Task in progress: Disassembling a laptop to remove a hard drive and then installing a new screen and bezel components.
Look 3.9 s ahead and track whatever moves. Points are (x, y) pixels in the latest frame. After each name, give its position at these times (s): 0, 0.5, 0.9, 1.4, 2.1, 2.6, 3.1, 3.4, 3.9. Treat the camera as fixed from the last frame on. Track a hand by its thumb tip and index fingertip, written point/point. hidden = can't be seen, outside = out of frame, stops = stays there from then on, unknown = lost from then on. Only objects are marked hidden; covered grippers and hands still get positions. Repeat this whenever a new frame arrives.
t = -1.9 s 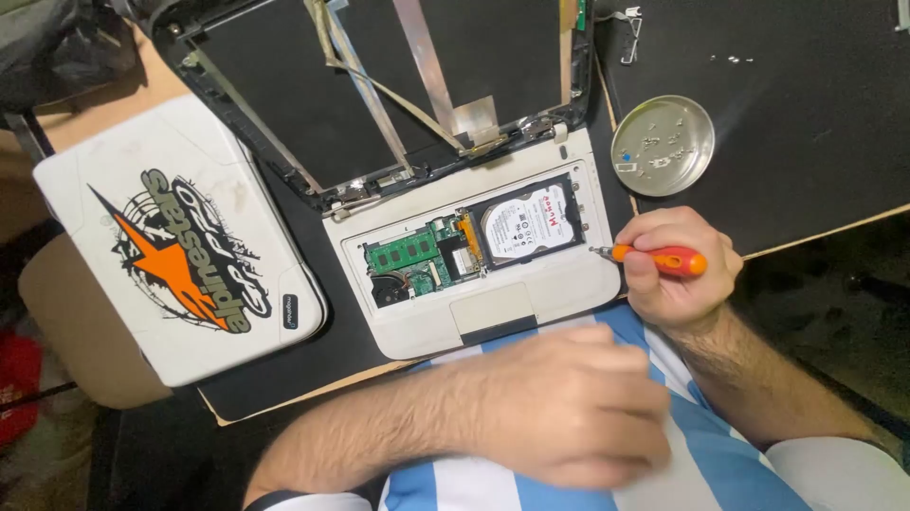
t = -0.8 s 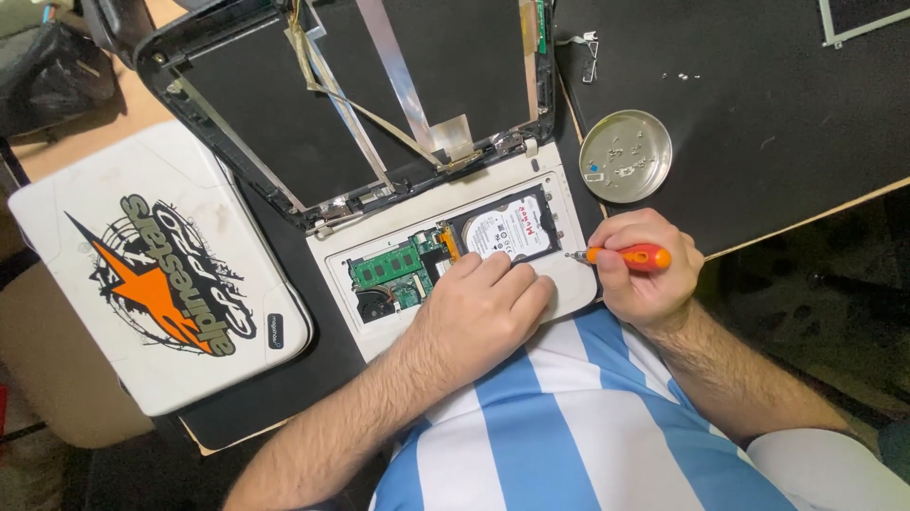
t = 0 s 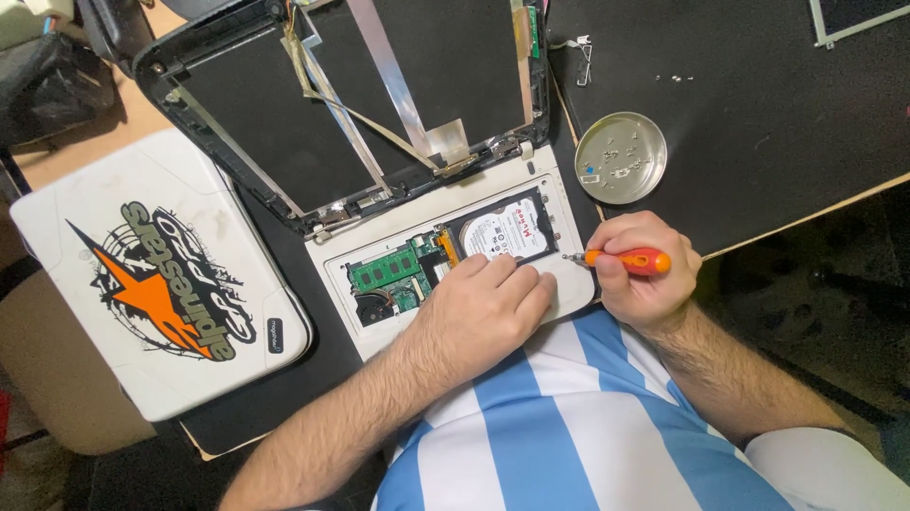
left hand: (544, 300)/(540, 286) (433, 232)/(434, 233) (417, 233)/(406, 255) (437, 240)/(421, 261) (506, 288)/(468, 303) (589, 290)/(578, 254) (567, 269)/(560, 273) (496, 241)/(525, 223) (537, 301)/(550, 299)
right hand: (598, 251)/(607, 249) (597, 256)/(610, 255) (606, 257)/(617, 252) (595, 260)/(609, 253) (558, 263)/(575, 252) (568, 265)/(606, 265) (611, 262)/(604, 278) (607, 270)/(613, 270) (594, 248)/(599, 272)

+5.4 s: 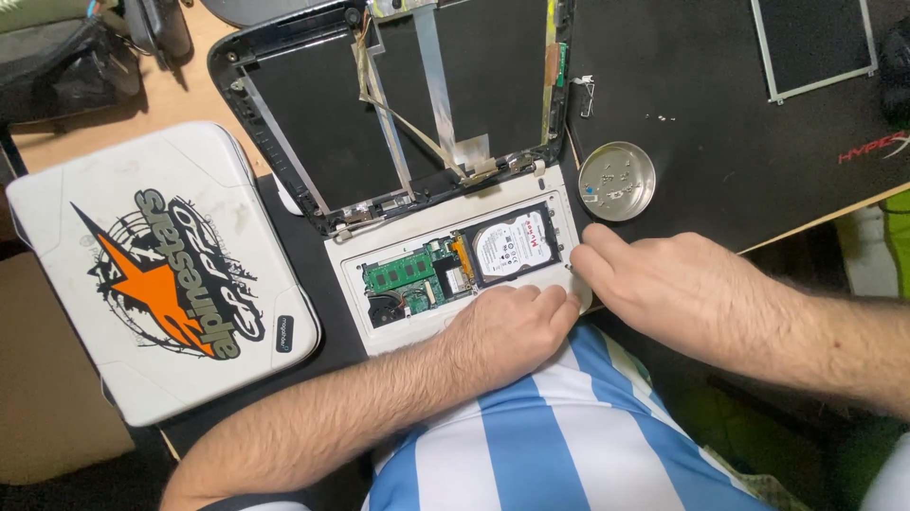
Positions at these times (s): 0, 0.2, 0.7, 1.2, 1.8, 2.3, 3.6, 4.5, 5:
orange-handled screwdriver: hidden hidden hidden hidden hidden hidden (754, 227) (687, 176) (700, 176)
left hand: (552, 312)/(563, 305) (547, 309)/(553, 318) (551, 310)/(567, 297) (551, 308)/(559, 307) (549, 314)/(567, 297) (546, 309)/(552, 319) (569, 325)/(576, 303) (576, 319)/(583, 302) (578, 329)/(572, 319)
right hand: (622, 274)/(615, 276) (612, 274)/(608, 287) (611, 284)/(620, 286) (609, 280)/(613, 292) (613, 278)/(617, 271) (611, 282)/(608, 296) (746, 233)/(721, 226) (655, 165)/(684, 162) (684, 164)/(702, 168)

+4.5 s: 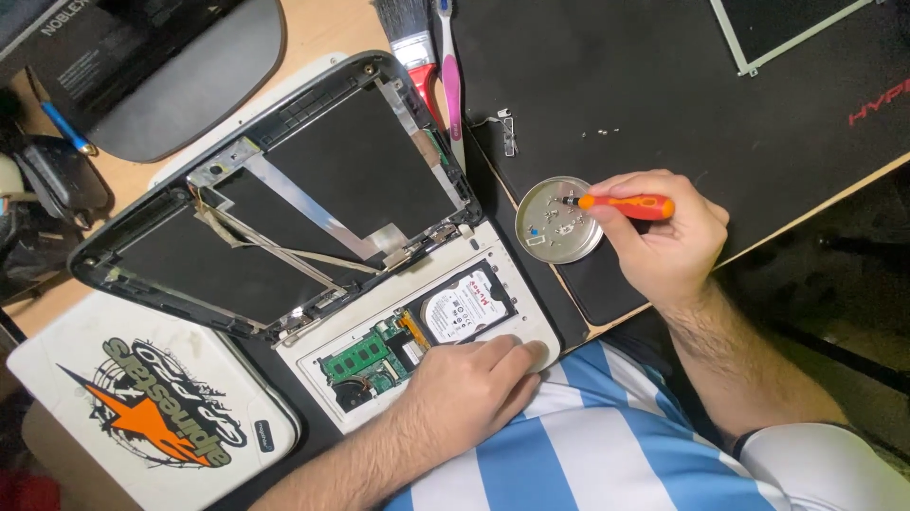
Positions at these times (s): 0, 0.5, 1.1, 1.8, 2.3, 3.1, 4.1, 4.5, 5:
orange-handled screwdriver: (623, 204) (633, 208) (485, 307) (474, 326) (451, 317) (425, 310) (428, 305) (428, 303) (392, 332)
left hand: (532, 374)/(535, 356) (525, 395)/(519, 384) (421, 351)/(398, 322) (406, 341)/(408, 336) (382, 343)/(377, 340) (441, 368)/(428, 334) (431, 358)/(421, 339) stops
right hand: (586, 196)/(614, 190) (610, 198)/(636, 196) (475, 312)/(489, 289) (459, 337)/(474, 313) (422, 327)/(441, 306) (400, 315)/(413, 303) (405, 307)/(414, 297) (406, 304)/(416, 296) (387, 329)/(359, 327)

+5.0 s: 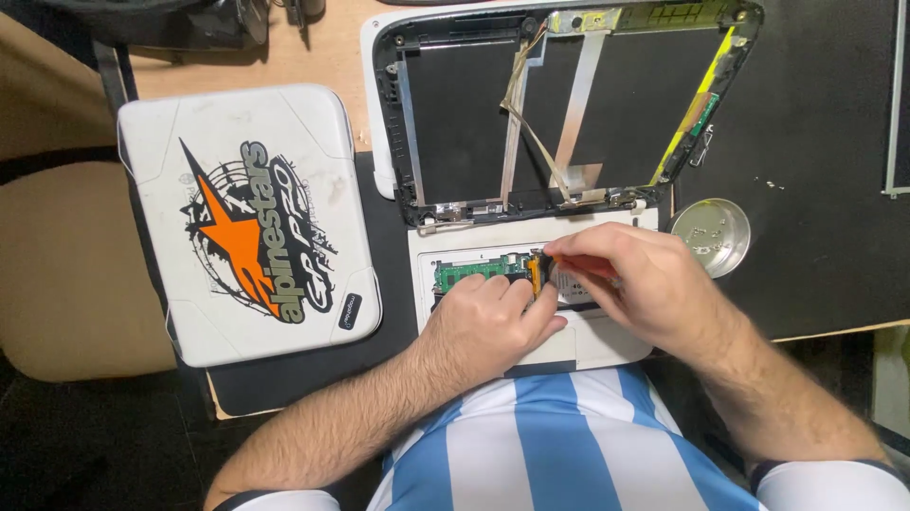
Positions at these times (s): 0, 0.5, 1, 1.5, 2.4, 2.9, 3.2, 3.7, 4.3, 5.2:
left hand: (559, 314)/(550, 292) (554, 306)/(535, 262) (553, 304)/(535, 261) (564, 313)/(530, 258) (566, 316)/(531, 259) (563, 304)/(525, 258) (572, 306)/(523, 289) (554, 305)/(524, 280) (506, 276)/(490, 271) (499, 276)/(485, 282)
right hand: (561, 261)/(560, 244) (569, 256)/(564, 255) (559, 257)/(562, 257) (599, 258)/(586, 266) (583, 256)/(567, 262) (600, 267)/(568, 262) (576, 269)/(571, 276) (572, 259)/(571, 255) (581, 267)/(571, 255) (573, 259)/(572, 248)

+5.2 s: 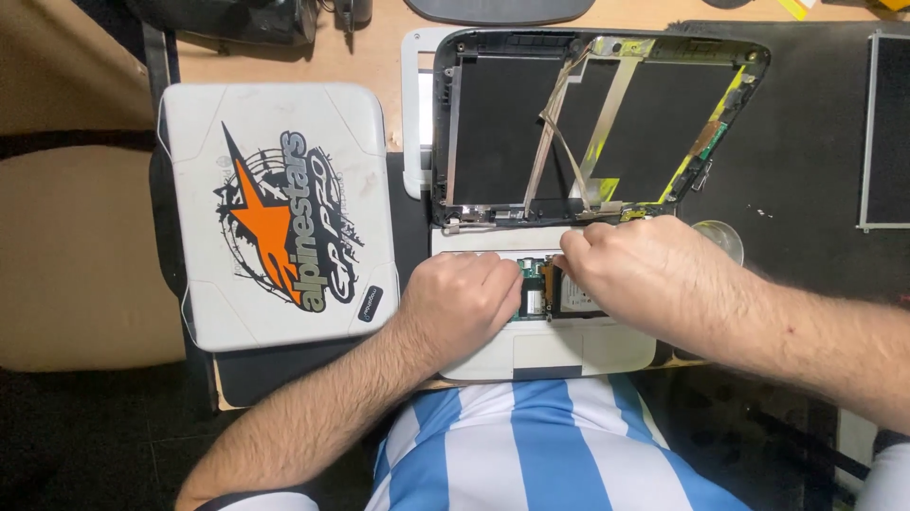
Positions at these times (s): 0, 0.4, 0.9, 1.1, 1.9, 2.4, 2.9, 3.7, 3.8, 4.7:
orange-handled screwdriver: hidden hidden hidden hidden hidden hidden (691, 305) (739, 264) (736, 263) (791, 239)
left hand: (523, 274)/(508, 280) (517, 268)/(499, 288) (516, 269)/(498, 287) (517, 269)/(499, 287) (516, 270)/(502, 282) (527, 273)/(512, 279) (534, 287)/(520, 293) (549, 301)/(539, 276) (552, 298)/(540, 277) (546, 305)/(540, 282)
right hand: (591, 263)/(590, 253) (603, 265)/(603, 272) (591, 260)/(589, 279) (602, 267)/(597, 273) (602, 266)/(590, 277) (591, 257)/(580, 252) (666, 311)/(681, 310) (736, 259)/(750, 263) (734, 259)/(747, 264) (784, 240)/(807, 229)

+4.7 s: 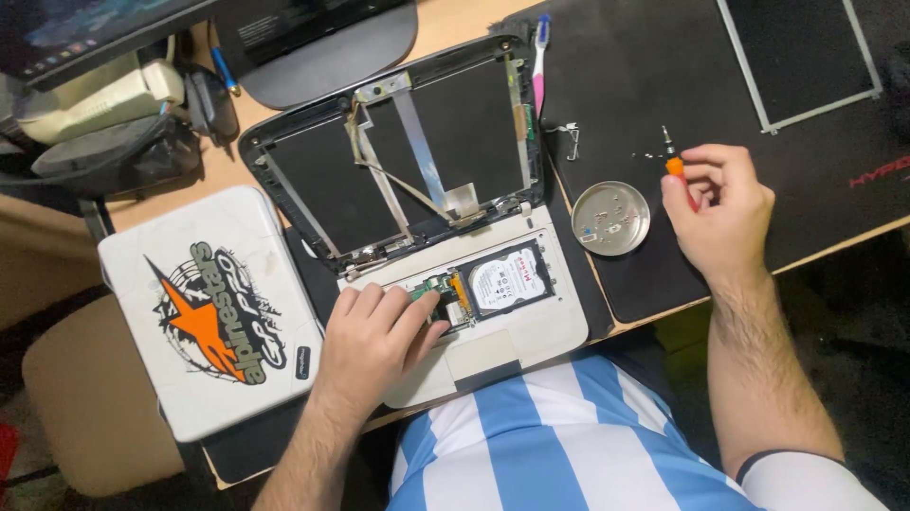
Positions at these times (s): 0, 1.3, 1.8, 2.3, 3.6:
orange-handled screwdriver: (678, 173) (703, 157) stops
left hand: (444, 317)/(429, 298) (381, 358)/(376, 359) (385, 348)/(380, 351) stops
right hand: (676, 175)/(688, 158) (606, 266)/(648, 207) (596, 256)/(637, 198) (601, 252)/(637, 205) (593, 253)/(630, 227)

